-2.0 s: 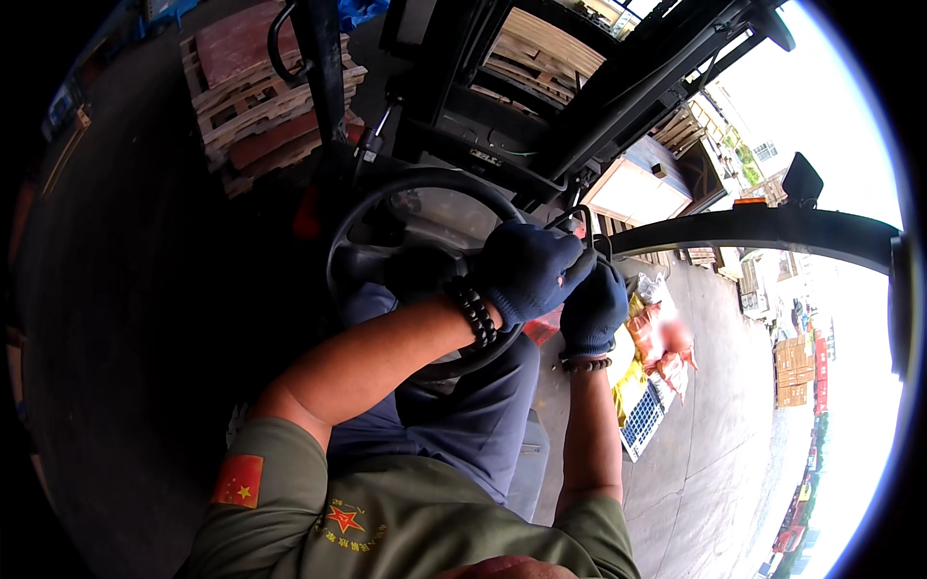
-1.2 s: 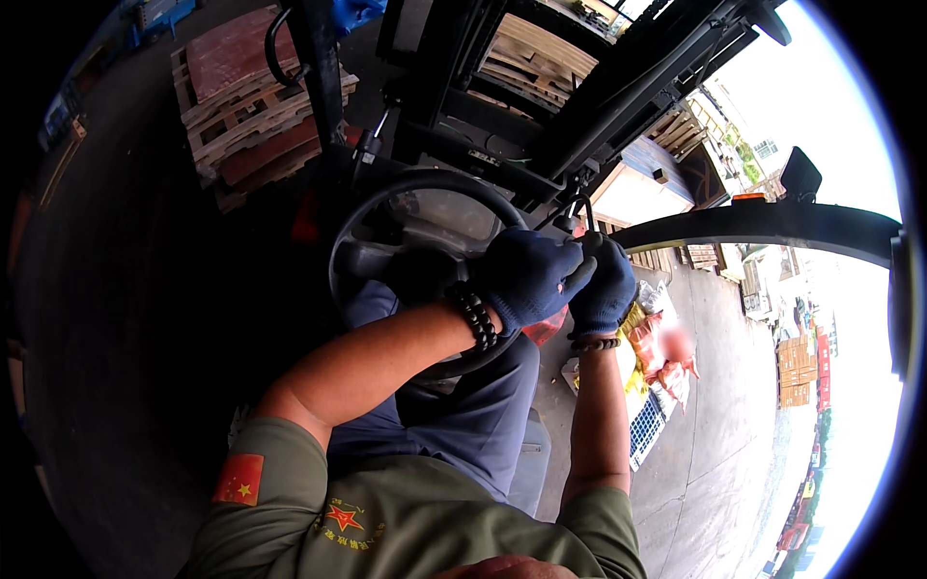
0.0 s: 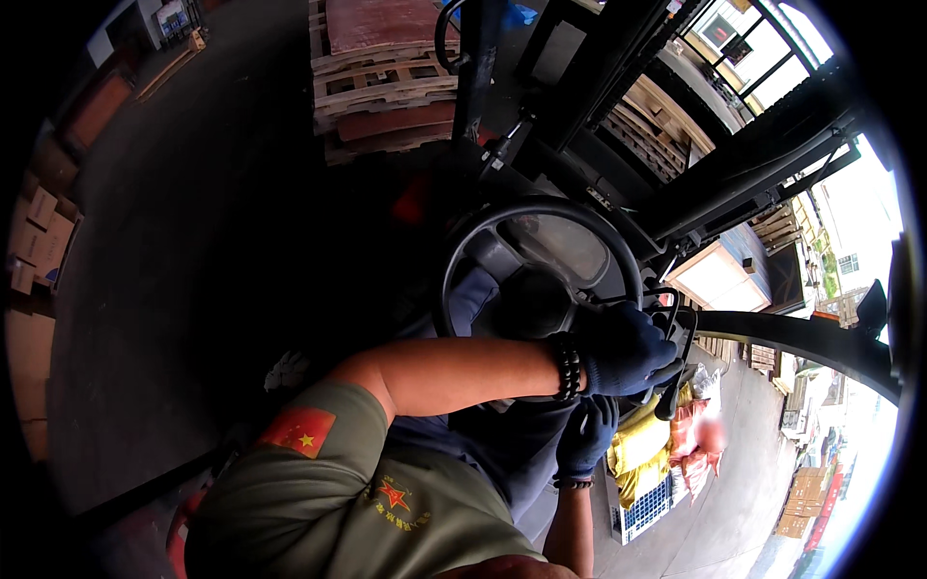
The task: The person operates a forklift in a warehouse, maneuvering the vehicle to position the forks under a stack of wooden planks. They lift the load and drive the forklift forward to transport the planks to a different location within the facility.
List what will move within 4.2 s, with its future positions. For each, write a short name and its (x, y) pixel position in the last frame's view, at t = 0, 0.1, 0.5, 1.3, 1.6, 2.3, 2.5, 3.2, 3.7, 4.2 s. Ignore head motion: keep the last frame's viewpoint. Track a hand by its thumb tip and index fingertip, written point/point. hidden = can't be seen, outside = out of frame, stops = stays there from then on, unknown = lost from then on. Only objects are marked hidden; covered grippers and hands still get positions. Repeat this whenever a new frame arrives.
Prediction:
black steering wheel: (536, 301) (542, 299) (539, 295) (515, 293) (498, 291) (476, 285) (484, 268) (490, 300) (509, 309) (500, 264)
left hand: (671, 371)/(653, 358) (673, 369)/(654, 357) (664, 369)/(648, 357) (646, 371)/(620, 365) (626, 382)/(602, 373) (402, 252)/(392, 256) (493, 138)/(486, 150) (417, 315)/(404, 307) (624, 432)/(608, 418) (537, 408)/(522, 396)
right hand: (586, 407)/(586, 401) (620, 366)/(633, 356) (610, 362)/(614, 361) (584, 396)/(582, 403) (576, 394)/(586, 387) (568, 403)/(575, 396) (565, 399)/(596, 383) (564, 413)/(590, 399) (566, 408)/(592, 392) (580, 380)/(574, 389)

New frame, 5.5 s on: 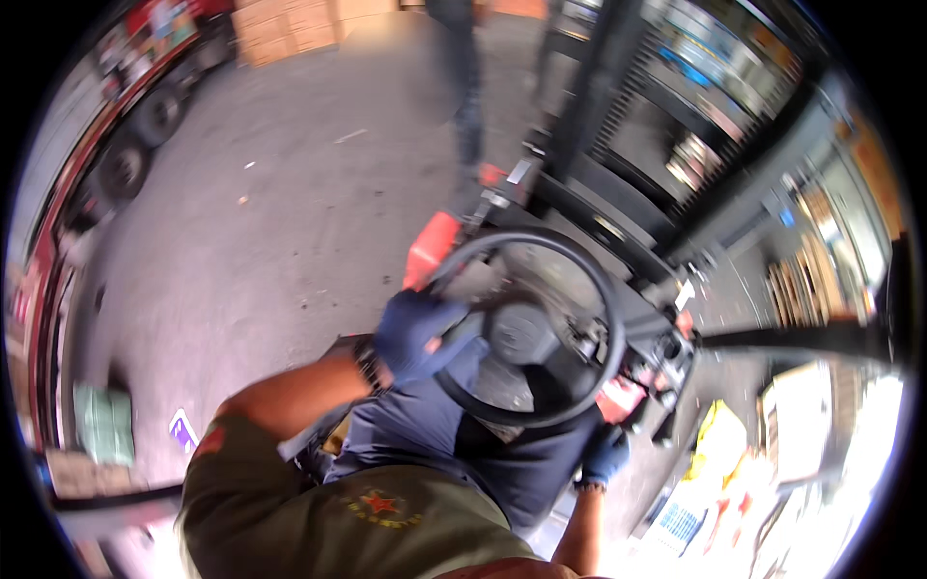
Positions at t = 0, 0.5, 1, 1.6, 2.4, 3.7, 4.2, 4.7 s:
black steering wheel: (520, 330) (602, 339) (624, 364) (568, 363) (512, 445) (531, 500) (498, 481) (452, 572)
left hand: (473, 325)/(458, 327) (630, 204)/(603, 216) (744, 304)/(721, 303) (651, 525)/(631, 529) (406, 377)/(392, 388) (718, 562)/(692, 558) (366, 433)/(363, 431) (305, 469)/(287, 463)
right hand: (615, 425)/(604, 432) (660, 411)/(650, 426) (663, 433)/(648, 443) (661, 443)/(644, 445) (646, 408)/(638, 411) (688, 366)/(687, 368) (686, 371)/(689, 367) (695, 407)/(701, 393)

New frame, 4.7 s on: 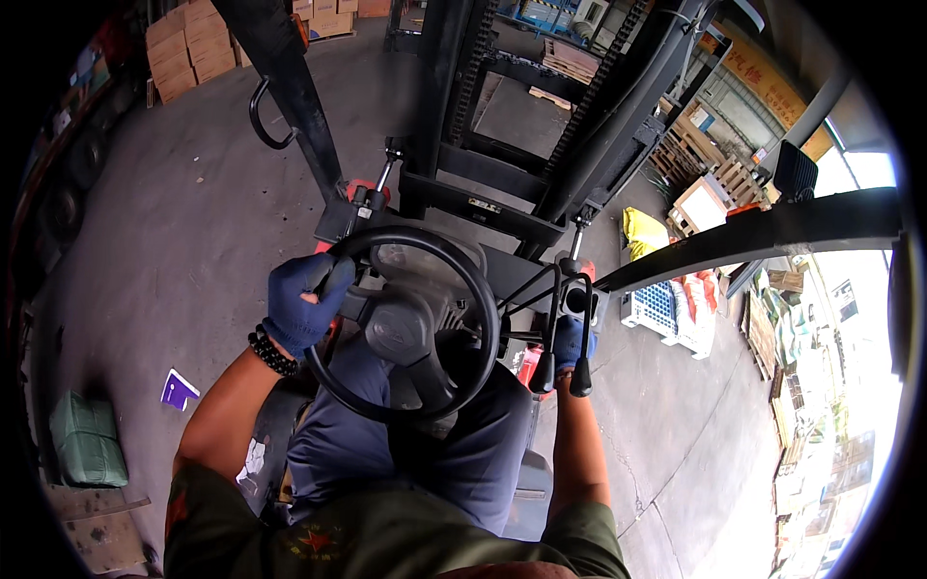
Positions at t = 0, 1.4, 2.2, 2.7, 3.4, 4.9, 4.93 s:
black steering wheel: (400, 326) (405, 368) (407, 389) (387, 397) (406, 383) (463, 215) (461, 216)
black hydraulic control lever: (549, 353) (549, 353) (549, 353) (551, 393) (568, 325) (557, 213) (557, 213)
black hydraulic control lever: (582, 362) (618, 328) (619, 344) (583, 440) (591, 333) (583, 251) (583, 251)
left hand: (347, 273)/(337, 280) (543, 435)/(516, 429) (368, 426)/(361, 431) (339, 441)/(334, 440) (347, 392)/(343, 400) (487, 167)/(474, 175) (488, 167)/(475, 175)
right hand: (555, 302)/(561, 296) (633, 330)/(619, 313) (627, 342)/(618, 324) (529, 417)/(527, 401) (571, 324)/(576, 313) (555, 216)/(557, 210) (555, 216)/(557, 211)

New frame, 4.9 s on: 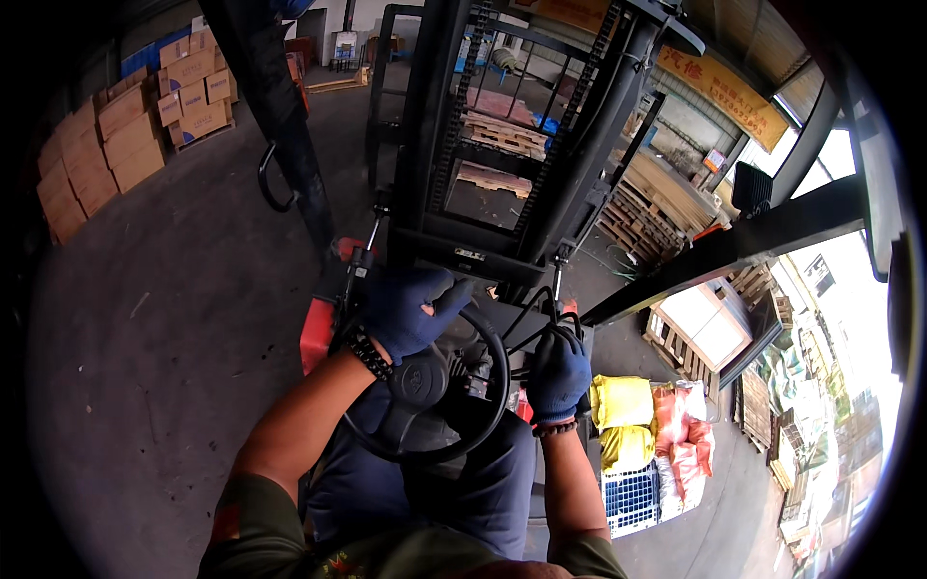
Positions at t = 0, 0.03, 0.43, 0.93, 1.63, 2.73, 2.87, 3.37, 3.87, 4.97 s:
black steering wheel: (422, 379) (419, 381) (423, 378) (438, 372) (412, 406) (412, 406) (412, 406) hidden hidden hidden
black hydraulic control lever: (550, 336) (550, 336) (549, 357) (554, 386) (554, 386) hidden hidden hidden hidden hidden
left hand: (459, 286)/(442, 298) (461, 287)/(443, 298) (462, 293)/(445, 298) (456, 295)/(445, 297) (361, 363)/(354, 338) (325, 533)/(315, 530) (323, 533)/(316, 529) (333, 550)/(330, 552) (267, 493)/(267, 497) (362, 178)/(367, 178)
right hand: (547, 338)/(550, 330) (547, 339)/(550, 331) (538, 377)/(541, 363) (544, 361)/(559, 339) (545, 415)/(554, 391) (393, 173)/(402, 171) (393, 174)/(401, 171) (311, 259)/(329, 246) (305, 296)/(303, 295) (399, 193)/(402, 196)

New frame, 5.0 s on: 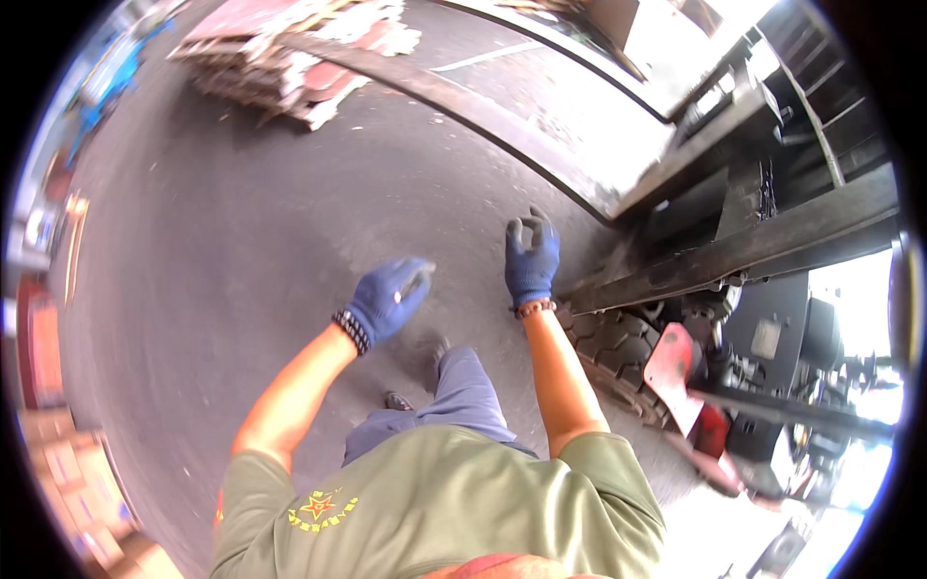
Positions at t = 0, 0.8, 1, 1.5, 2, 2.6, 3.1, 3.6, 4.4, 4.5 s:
steel forklift fork: (471, 111) (527, 152) (529, 134) (454, 103) (447, 106) (543, 122) (566, 117) (546, 143) (510, 118) (510, 118)
left hand: (421, 279)/(425, 265) (449, 122)/(458, 109) (454, 110)/(461, 97) (478, 132)/(479, 113) (479, 149)/(484, 126) (472, 139)/(481, 122) unknown
right hand: (512, 219)/(523, 218) (587, 201)/(593, 194) (590, 181)/(595, 175) (606, 214)/(610, 208) (613, 236)/(617, 237) (606, 206)/(606, 212) (690, 182)/(695, 185) (509, 238)/(511, 252) (500, 517)/(487, 516) (517, 527)/(511, 524)

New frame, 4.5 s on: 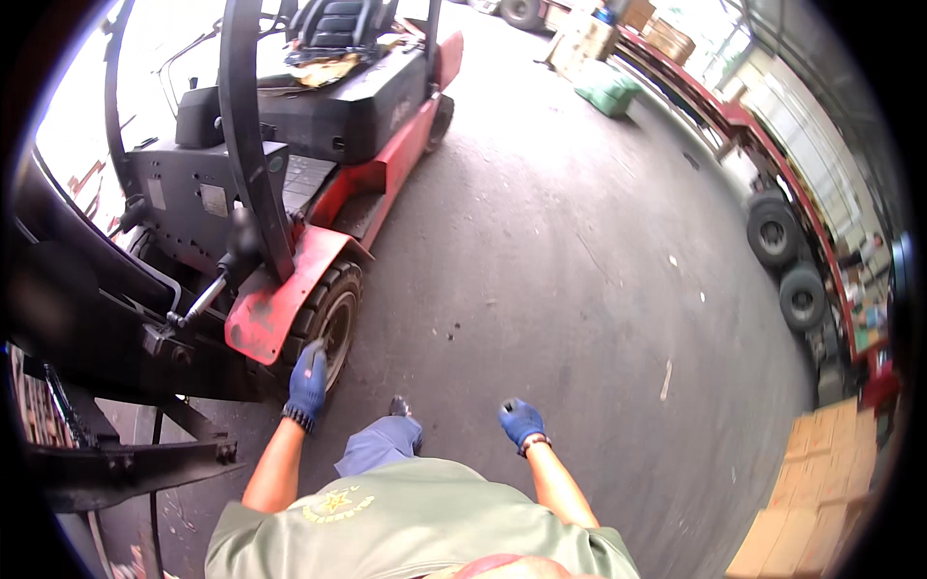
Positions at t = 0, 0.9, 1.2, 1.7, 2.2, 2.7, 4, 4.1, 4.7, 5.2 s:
black steering wheel: (251, 25) (251, 25) (251, 25) (252, 63) (262, 89) (287, 73) (281, 73) (279, 74) (279, 76) (279, 94)
left hand: (329, 352)/(331, 340) (206, 20)/(193, 42) (210, 14)/(212, 27) (254, 55)/(250, 68) (335, 68)/(369, 76) (427, 115)/(415, 116) (273, 61)/(272, 58) (267, 63)/(271, 60) (275, 66)/(287, 62) (303, 74)/(315, 70)
right hand: (507, 411)/(508, 413) (502, 198)/(498, 200) (347, 84)/(334, 72) (258, 99)/(259, 98) (322, 90)/(316, 87) (298, 38)/(306, 39) (187, 162)/(188, 170) (186, 168)/(187, 177) (193, 158)/(192, 161) (170, 197)/(177, 205)

